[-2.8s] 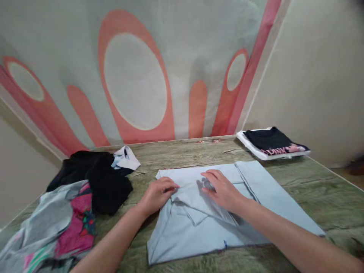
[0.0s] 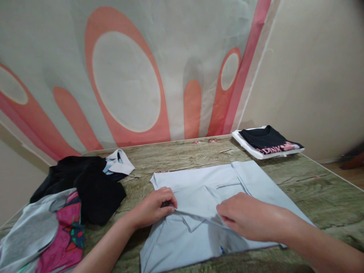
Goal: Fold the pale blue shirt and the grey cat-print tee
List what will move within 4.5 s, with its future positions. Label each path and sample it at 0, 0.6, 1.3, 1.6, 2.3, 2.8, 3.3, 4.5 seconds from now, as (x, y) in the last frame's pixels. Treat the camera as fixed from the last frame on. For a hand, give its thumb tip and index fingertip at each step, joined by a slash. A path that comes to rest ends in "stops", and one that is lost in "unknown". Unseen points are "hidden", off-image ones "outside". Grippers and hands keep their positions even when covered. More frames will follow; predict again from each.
left hand: (176, 209)/(176, 210) (207, 218)/(218, 214) (206, 197)/(213, 196) (206, 198)/(214, 188) (206, 198)/(215, 194) (207, 198)/(217, 192) (210, 201)/(220, 195) (208, 223)/(224, 201)
right hand: (227, 218)/(226, 222) (223, 185)/(215, 187) (217, 186)/(214, 185) (218, 185)/(214, 185) (217, 185)/(212, 184) stops

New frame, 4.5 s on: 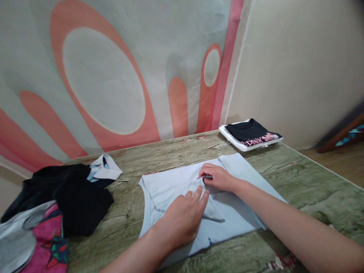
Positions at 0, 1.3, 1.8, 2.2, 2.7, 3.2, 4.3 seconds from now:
left hand: (196, 219)/(210, 196) (174, 172)/(174, 175) (177, 172)/(177, 176) (179, 171)/(179, 176) (207, 212)/(207, 210) (191, 191)/(192, 189) (175, 173)/(174, 175)

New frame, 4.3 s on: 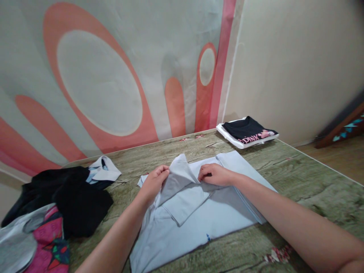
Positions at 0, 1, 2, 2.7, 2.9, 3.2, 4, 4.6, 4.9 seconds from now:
left hand: (172, 172)/(172, 174) (181, 197)/(180, 196) (163, 219)/(158, 211) (164, 214)/(172, 208) (159, 212)/(164, 207) (163, 221)/(168, 216) (163, 220)/(166, 221) (159, 201)/(158, 201) (160, 196)/(160, 197)
right hand: (206, 180)/(199, 184) (206, 179)/(198, 184) (206, 180)/(198, 184) (202, 191)/(196, 194) (206, 190)/(199, 192) (208, 199)/(198, 200) (210, 202)/(205, 208) (207, 205)/(200, 206) (205, 211)/(198, 214)

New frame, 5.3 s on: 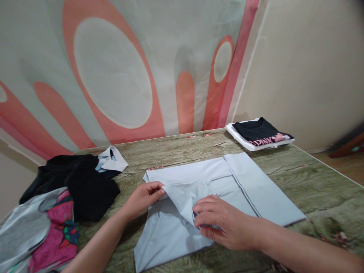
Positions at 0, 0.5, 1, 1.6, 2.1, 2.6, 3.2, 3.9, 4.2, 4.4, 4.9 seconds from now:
left hand: (166, 191)/(165, 197) (165, 191)/(165, 195) (166, 207)/(173, 199) (166, 186)/(167, 191) (167, 189)/(171, 188) (163, 182)/(165, 177) (156, 179)/(156, 187) (161, 192)/(160, 188) (160, 186)/(159, 188) (160, 183)/(158, 187) (160, 182)/(158, 187)
right hand: (202, 235)/(196, 231) (204, 254)/(186, 235) (203, 238)/(188, 226) (215, 198)/(209, 202) (209, 193)/(201, 195) (213, 188)/(208, 176) (217, 215)/(207, 215) (211, 187)/(213, 190) (212, 183)/(212, 183) (214, 187)/(212, 183) (213, 212)/(205, 213)

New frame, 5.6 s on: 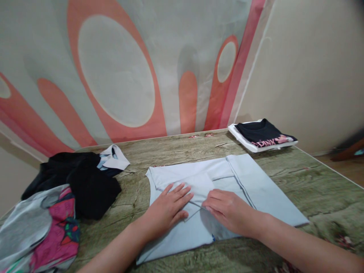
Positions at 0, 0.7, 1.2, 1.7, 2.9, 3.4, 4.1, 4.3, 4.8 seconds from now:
left hand: (187, 214)/(195, 198) (164, 193)/(169, 184) (162, 192)/(170, 185) (163, 178)/(167, 169) (162, 192)/(172, 182) (166, 169)/(165, 174) (165, 198)/(165, 194) (166, 199)/(164, 198) (168, 203)/(165, 200)
right hand: (210, 208)/(205, 212) (209, 214)/(202, 207) (209, 206)/(203, 206) (208, 206)/(203, 207) (216, 198)/(207, 200) (210, 160)/(208, 161) (193, 231)/(185, 216) (190, 219)/(185, 216) (189, 211)/(185, 207)

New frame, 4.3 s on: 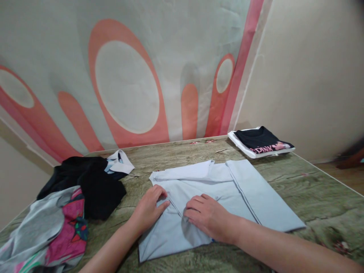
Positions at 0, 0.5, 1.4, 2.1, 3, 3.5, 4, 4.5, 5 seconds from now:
left hand: (168, 202)/(166, 200) (170, 205)/(167, 202) (179, 217)/(182, 193) (163, 182)/(166, 181) (167, 173)/(168, 175) (164, 185)/(166, 185) (160, 193)/(167, 191) (163, 187)/(172, 187) (186, 223)/(197, 200)
right hand: (190, 221)/(186, 217) (190, 213)/(186, 209) (220, 239)/(208, 206) (218, 169)/(215, 167) (210, 163)/(209, 163) (213, 207)/(206, 207) (214, 210)/(207, 209) (219, 211)/(215, 214) (212, 188)/(210, 182)

